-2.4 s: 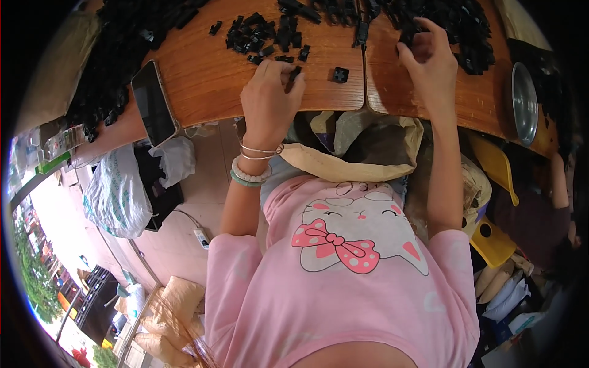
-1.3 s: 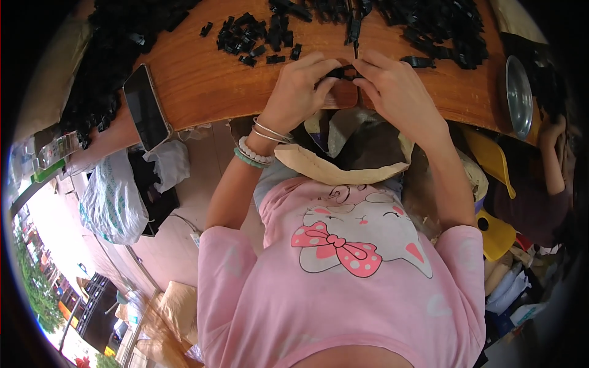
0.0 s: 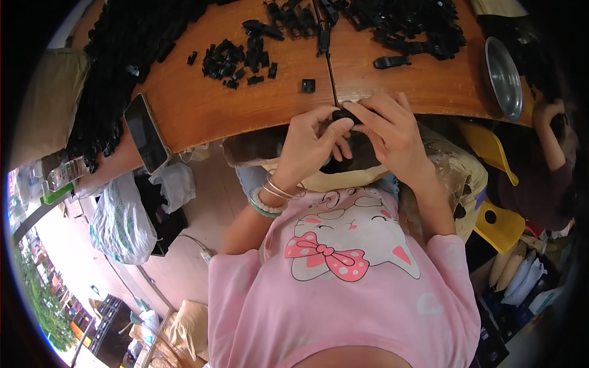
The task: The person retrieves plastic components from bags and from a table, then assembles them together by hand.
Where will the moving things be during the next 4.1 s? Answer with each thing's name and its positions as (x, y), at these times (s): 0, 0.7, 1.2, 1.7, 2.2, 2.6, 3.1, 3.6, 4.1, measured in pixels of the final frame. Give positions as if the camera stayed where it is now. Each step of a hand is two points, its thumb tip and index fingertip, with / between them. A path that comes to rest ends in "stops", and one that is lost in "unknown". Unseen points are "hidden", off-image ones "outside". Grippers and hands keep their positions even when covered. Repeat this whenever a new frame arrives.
long black plastic buckle body: (353, 116) hidden hidden hidden hidden (389, 79) stops
long black plastic buckle body: (323, 39) (333, 30) (343, 66) (325, 79) (331, 76) (343, 99) (361, 74) hidden hidden
small black plastic clip: (272, 70) (286, 75) (309, 81) (309, 81) (310, 79) (333, 101) hidden hidden hidden
long black plastic buckle body: hidden hidden hidden hidden hidden (309, 19) (309, 19) (315, 31) (351, 76)
small black plastic clip: (255, 80) (255, 80) (255, 80) (255, 80) (255, 80) (255, 80) (256, 79) (264, 79) (311, 81)
left hand: (351, 121)/(350, 124) (292, 80)/(284, 74) (316, 92)/(314, 75) (315, 90)/(315, 73) (315, 88)/(314, 72) (328, 98)/(332, 112) (266, 81)/(256, 74) (274, 81)/(262, 77) (318, 88)/(317, 71)
right hand: (363, 127)/(351, 105) (324, 32)/(339, 19) (342, 71)/(341, 52) (335, 87)/(332, 75) (339, 89)/(336, 73) (349, 107)/(336, 88) (365, 74)/(358, 58) (328, 30)/(316, 17) (340, 85)/(333, 61)

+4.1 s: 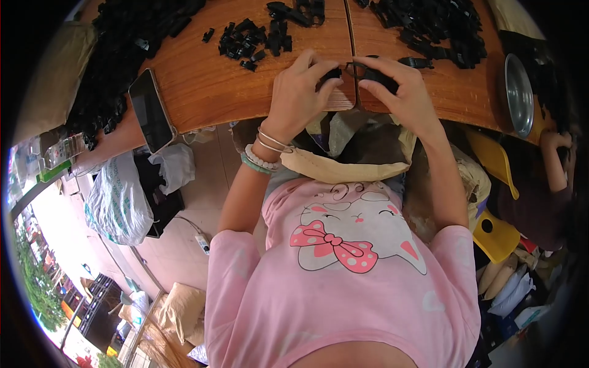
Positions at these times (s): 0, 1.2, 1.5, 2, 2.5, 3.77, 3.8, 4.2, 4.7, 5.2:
long black plastic buckle body: (374, 75) (359, 91) (354, 93) (396, 48) hidden hidden hidden hidden hidden hidden
small black plastic clip: (332, 75) (350, 92) (343, 93) hidden hidden hidden hidden hidden hidden hidden
long black plastic buckle body: hidden hidden hidden outside outside (387, 81) (386, 81) (384, 83) (369, 77) (376, 80)
small black plastic clip: hidden hidden hidden (284, 62) (287, 68) (296, 66) (296, 68) (324, 68) (334, 70) (340, 64)
left hand: (337, 82)/(338, 65) (343, 90)/(351, 104) (351, 96)/(349, 97) (290, 67)/(280, 53) (288, 73)/(279, 68) (299, 75)/(291, 63) (302, 76)/(292, 65) (323, 75)/(322, 61) (330, 79)/(330, 63) (336, 70)/(333, 56)
right hand: (362, 82)/(356, 57) (364, 102)/(350, 78) (364, 98)/(353, 76) outside (396, 1)/outside (384, 83)/(379, 54) (383, 84)/(378, 55) (373, 87)/(370, 66) (353, 85)/(363, 67) (362, 85)/(371, 69)

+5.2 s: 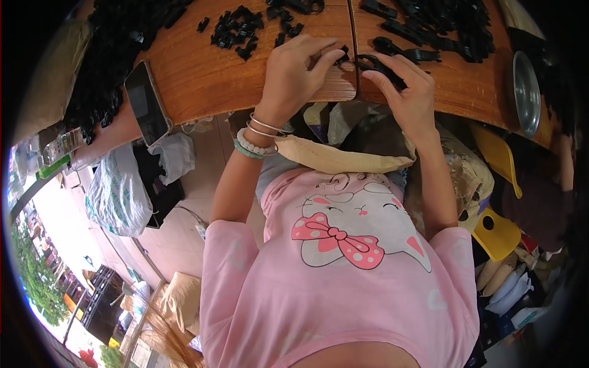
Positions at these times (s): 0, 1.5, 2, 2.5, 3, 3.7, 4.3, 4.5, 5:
long black plastic buckle body: (379, 69) (370, 93) (373, 97) (367, 110) hidden hidden hidden hidden hidden
small black plastic clip: (341, 52) (358, 90) (360, 94) hidden hidden hidden hidden hidden hidden
long black plastic buckle body: hidden outside outside outside outside outside (369, 61) stops
small black plastic clip: hidden hidden hidden hidden (282, 48) (340, 57) stops
left hand: (337, 59)/(334, 44) (357, 92)/(356, 116) (360, 88)/(351, 117) (356, 97)/(346, 126) (289, 51)/(279, 45) (342, 66)/(341, 50) (340, 69)/(342, 52) (339, 70)/(340, 54) (343, 68)/(346, 51)
right hand: (365, 74)/(374, 58) (369, 104)/(359, 81) (369, 112)/(373, 85) (365, 119)/(368, 92) (393, 34)/(395, 19) (390, 2)/outside (368, 71)/(367, 52) stops

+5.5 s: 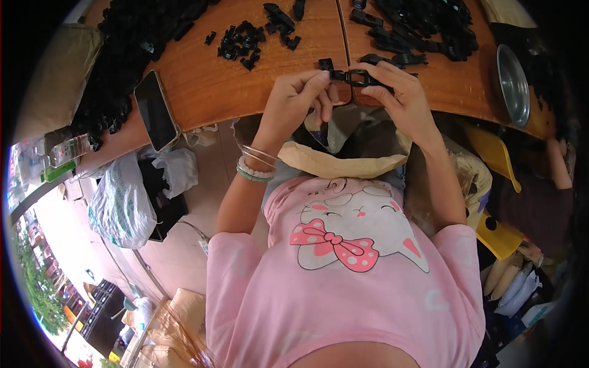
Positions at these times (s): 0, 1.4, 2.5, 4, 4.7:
long black plastic buckle body: hidden (299, 8) (369, 61) (368, 78) hidden
small black plastic clip: hidden (294, 52) (331, 63) (352, 78) hidden
left hand: (328, 83)/(334, 93) (301, 56)/(289, 52) (335, 70)/(332, 59) (348, 84)/(352, 102) (283, 49)/(273, 46)
right hand: (365, 90)/(354, 68) (369, 31)/(366, 22) (363, 68)/(359, 50) (374, 90)/(361, 68) (377, 33)/(373, 20)

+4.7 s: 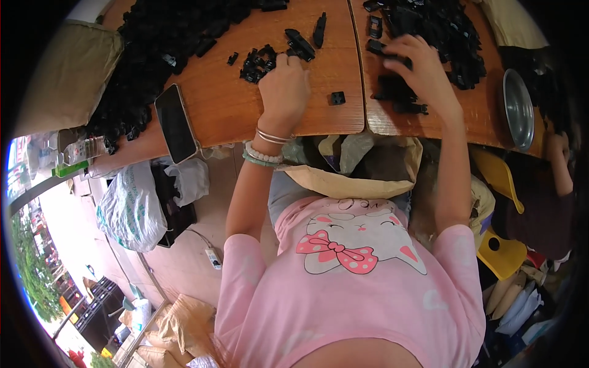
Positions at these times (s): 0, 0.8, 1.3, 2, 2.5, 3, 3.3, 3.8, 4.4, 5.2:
long black plastic buckle body: (319, 29) (390, 74) (380, 90) (379, 84) (377, 79) (373, 93) (366, 94) (375, 100) (386, 91) hidden
long black plastic buckle body: (300, 42) (300, 42) (300, 42) (300, 42) (300, 42) (300, 42) (300, 42) (300, 42) (300, 42) (333, 26)
left hand: (304, 72)/(294, 68) (350, 103)/(345, 92) (341, 100)/(340, 91) (351, 102)/(348, 86) (347, 102)/(341, 87) (349, 104)/(348, 88) (352, 104)/(353, 88) (340, 99)/(340, 92) (353, 109)/(351, 113) (315, 85)/(315, 74)
right hand: (393, 61)/(390, 48) (389, 83)/(387, 68) (374, 99)/(373, 80) (373, 92)/(375, 73) (368, 86)/(371, 72) (373, 97)/(369, 81) (369, 100)/(368, 87) (382, 111)/(379, 92) (395, 104)/(393, 90) (329, 28)/(335, 11)

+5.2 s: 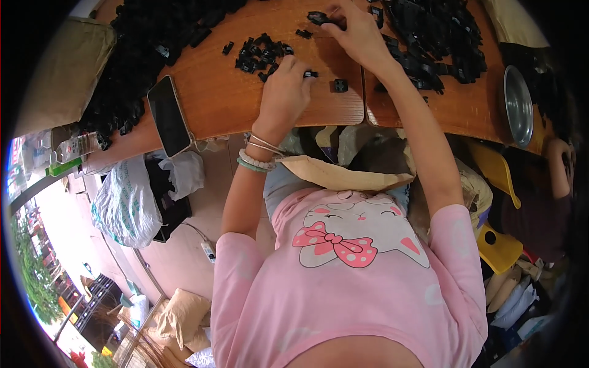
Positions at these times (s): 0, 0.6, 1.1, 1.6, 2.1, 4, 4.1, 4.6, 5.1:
long black plastic buckle body: hidden hidden hidden hidden (413, 103) (409, 98) (406, 99) (413, 100) (409, 121)
long black plastic buckle body: (326, 19) (370, 86) (355, 86) (378, 97) (398, 133) hidden hidden hidden hidden
small black plastic clip: (310, 74) (338, 86) (340, 87) (340, 84) (376, 126) hidden hidden hidden hidden
black rectangular plastic frame: hidden hidden hidden hidden hidden hidden hidden (444, 94) (432, 130)
left hand: (309, 79)/(308, 68) (341, 95)/(341, 79) (341, 95)/(342, 80) (335, 93)/(332, 83) (375, 120)/(380, 141) (398, 110)/(394, 101) (395, 107)/(398, 94) (401, 109)/(400, 93) (396, 116)/(394, 106)
right hand: (322, 21)/(328, 4) (369, 92)/(365, 74) (363, 94)/(356, 77) (370, 104)/(370, 86) (387, 136)/(386, 114) (411, 133)/(412, 117) (431, 80)/(433, 72) (443, 99)/(447, 93) (416, 137)/(426, 117)

